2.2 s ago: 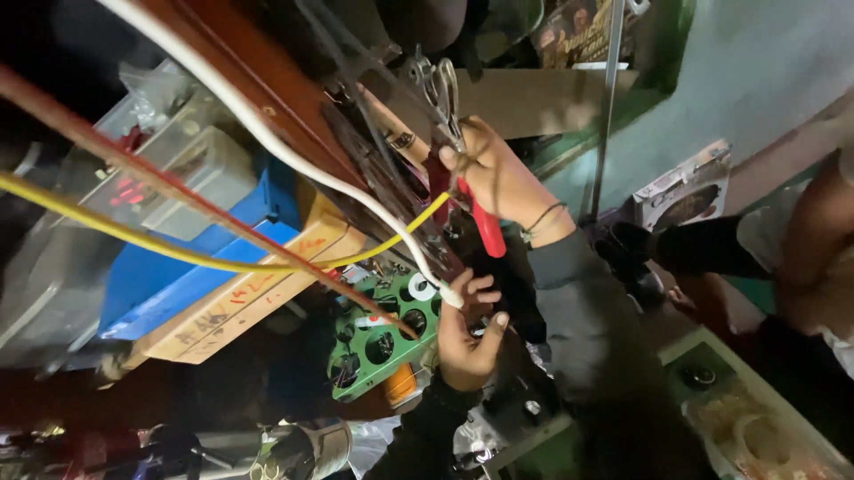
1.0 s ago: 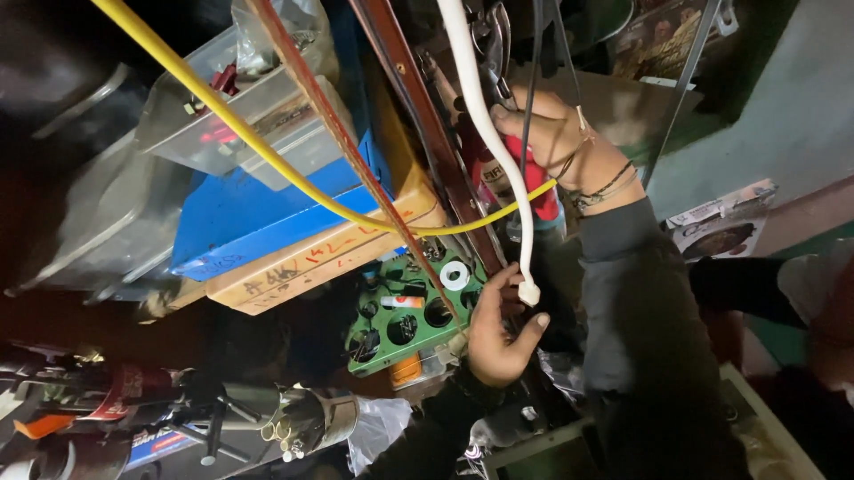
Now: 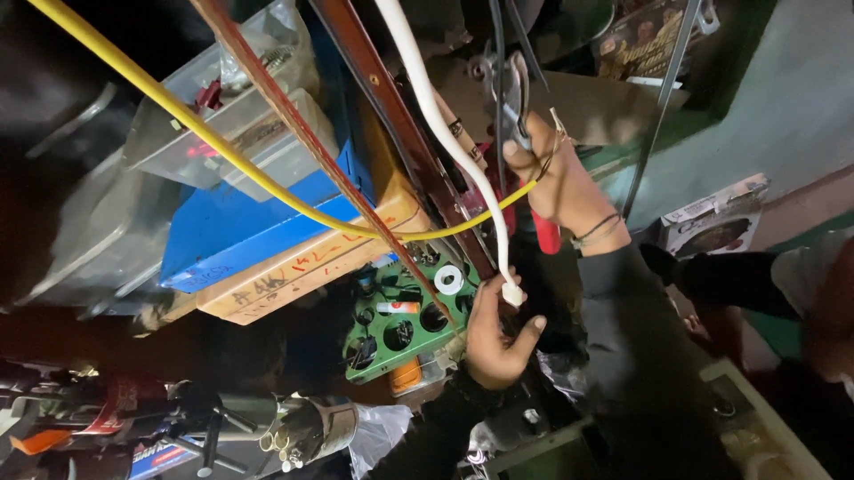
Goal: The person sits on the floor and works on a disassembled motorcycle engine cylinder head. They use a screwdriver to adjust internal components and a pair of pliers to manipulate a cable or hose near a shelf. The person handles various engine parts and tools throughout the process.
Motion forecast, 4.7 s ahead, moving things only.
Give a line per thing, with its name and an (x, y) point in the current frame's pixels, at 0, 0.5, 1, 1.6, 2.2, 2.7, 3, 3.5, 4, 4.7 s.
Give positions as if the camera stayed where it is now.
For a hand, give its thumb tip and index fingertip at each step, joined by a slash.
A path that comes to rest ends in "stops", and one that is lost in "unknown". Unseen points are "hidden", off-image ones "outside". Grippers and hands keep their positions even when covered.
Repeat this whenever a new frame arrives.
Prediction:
red-handled pliers: (524, 149) (513, 176) (500, 167) hidden hidden hidden hidden hidden hidden hidden
left hand: (542, 316)/(516, 275) (540, 315)/(516, 277) (541, 315)/(517, 277) (540, 313)/(518, 277) (542, 315)/(513, 274) (520, 295)/(502, 257) (551, 341)/(553, 299) outside outside outside
right hand: (509, 147)/(500, 137) (504, 183)/(510, 169) (497, 198)/(508, 171) (474, 235)/(480, 166) (504, 208)/(484, 180) (564, 212)/(546, 195) (604, 336)/(614, 320) outside outside outside

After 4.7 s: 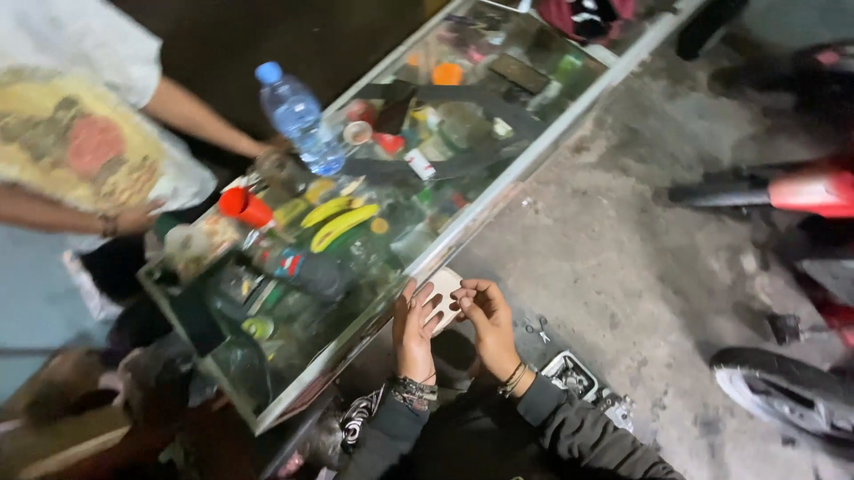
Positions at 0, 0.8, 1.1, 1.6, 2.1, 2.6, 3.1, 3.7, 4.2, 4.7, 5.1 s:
T-handle screwdriver: hidden hidden hidden (523, 423) (523, 423) (523, 423) (521, 412) (509, 411) (562, 427) (557, 423) (551, 436)
left hand: (413, 299)/(412, 280) (695, 277)/(695, 275) (758, 312)/(754, 319) (772, 340)/(760, 353) (754, 412)/(745, 420) (616, 404)/(618, 402) (574, 374)/(574, 373) (565, 380)/(567, 378) (549, 397)/(559, 403) (550, 401)/(545, 396) (566, 396)/(558, 389)
right hand: (464, 299)/(465, 283) (732, 329)/(738, 325) (759, 410)/(767, 415) (754, 434)/(757, 446) outside (558, 426)/(554, 431) (512, 412)/(516, 416) (504, 416)/(507, 416) (572, 420)/(559, 415) (561, 406)/(558, 401) (562, 423)/(566, 419)

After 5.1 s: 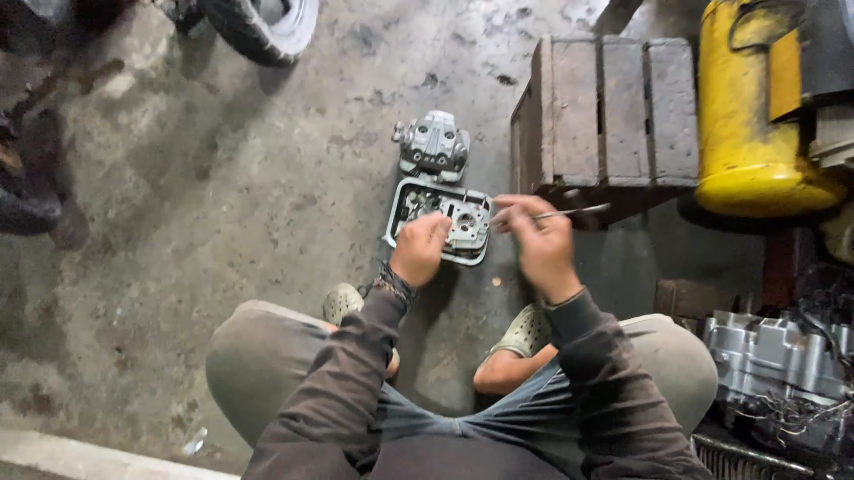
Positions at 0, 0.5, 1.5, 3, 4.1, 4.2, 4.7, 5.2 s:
T-handle screwdriver: (550, 213) (542, 211) (613, 200) (626, 220) (566, 252) (565, 247) (505, 258) (507, 263)
aluminium cylinder head: (464, 224) (464, 224) (464, 224) (476, 220) (453, 254) (451, 250) stops
left hand: (448, 220)/(446, 238) (471, 228)/(475, 221) (414, 247)/(416, 213) (471, 256)/(471, 201) (414, 260)/(442, 232) (410, 257)/(445, 231) stops
right hand: (510, 207)/(495, 202) (519, 202)/(505, 197) (568, 180)/(557, 171) (591, 183)/(577, 168) (537, 223)/(517, 208) (544, 216)/(515, 201) (466, 258)/(488, 236) (480, 257)/(481, 240)

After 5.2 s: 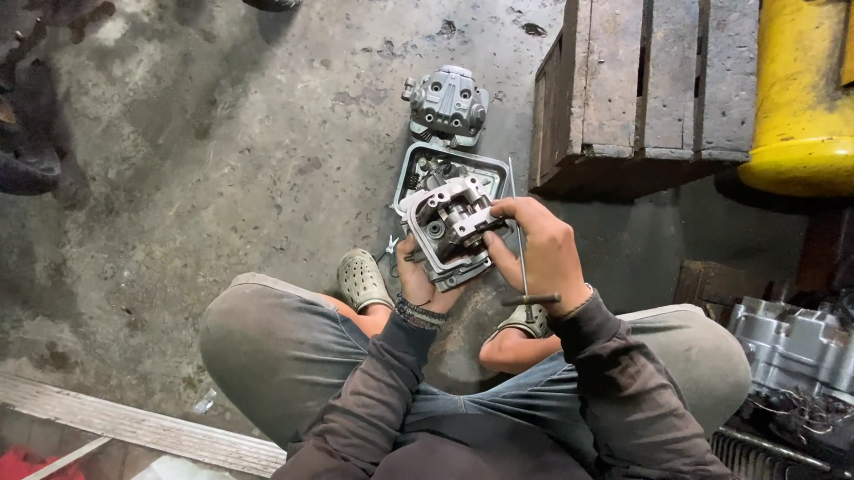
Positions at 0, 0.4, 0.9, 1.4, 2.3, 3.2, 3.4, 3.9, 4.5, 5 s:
T-handle screwdriver: (519, 243) (520, 242) (520, 246) (518, 247) (510, 243) (502, 237) (498, 241) (561, 243) (514, 244) (521, 247)
right hand: (489, 234)/(492, 216) (494, 237)/(492, 216) (501, 240)/(496, 220) (503, 240)/(495, 220) (506, 236)/(496, 221) (496, 238)/(493, 222) (490, 241)/(495, 225) (535, 210)/(536, 227) (475, 236)/(506, 235) (490, 226)/(506, 235)

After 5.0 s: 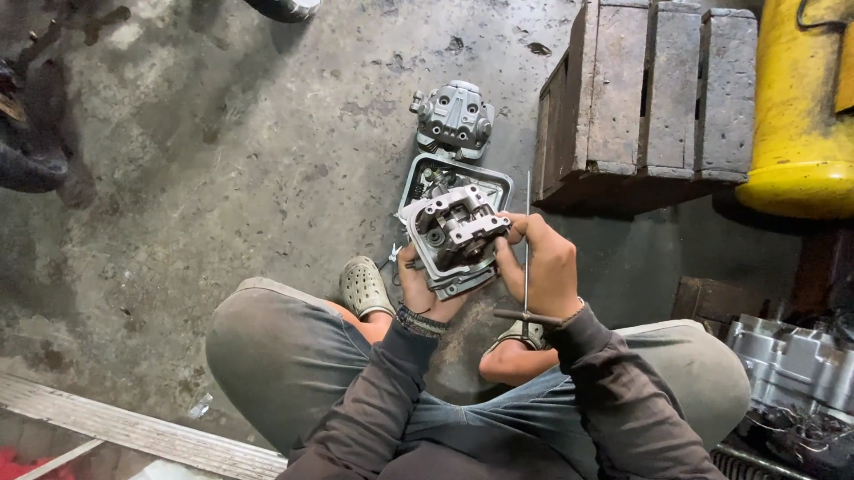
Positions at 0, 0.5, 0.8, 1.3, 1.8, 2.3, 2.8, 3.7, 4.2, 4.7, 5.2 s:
right hand: (497, 238)/(513, 246) (493, 244)/(515, 247) (505, 238)/(519, 249) (504, 241)/(518, 251) (496, 245)/(519, 250) (487, 253)/(517, 251) (502, 243)/(517, 251) (500, 243)/(522, 251) (484, 257)/(520, 251) (498, 241)/(519, 247) (496, 250)/(520, 252)

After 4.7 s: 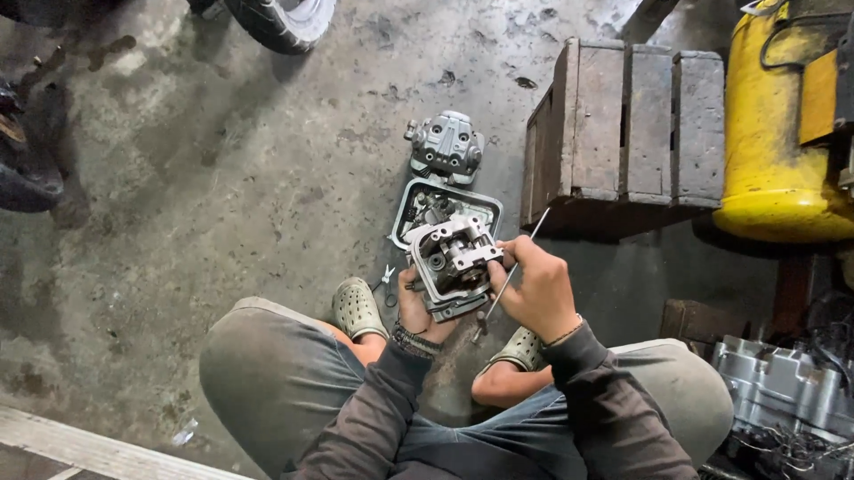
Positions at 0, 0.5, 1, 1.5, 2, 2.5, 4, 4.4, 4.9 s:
T-handle screwdriver: (511, 273) (510, 274) (510, 276) (507, 276) (509, 275) (509, 277) (511, 280) (527, 280) (582, 288)
aluminium cylinder head: (454, 264) (456, 266) (455, 264) (456, 264) (455, 264) (455, 266) (455, 265) (453, 262) (467, 278)
right hand: (490, 264)/(510, 270) (488, 273)/(511, 275) (484, 273)/(511, 274) (476, 280)/(510, 274) (479, 278)/(511, 277) (485, 273)/(511, 275) (492, 273)/(512, 277) (506, 259)/(505, 262) (554, 251)/(529, 240)

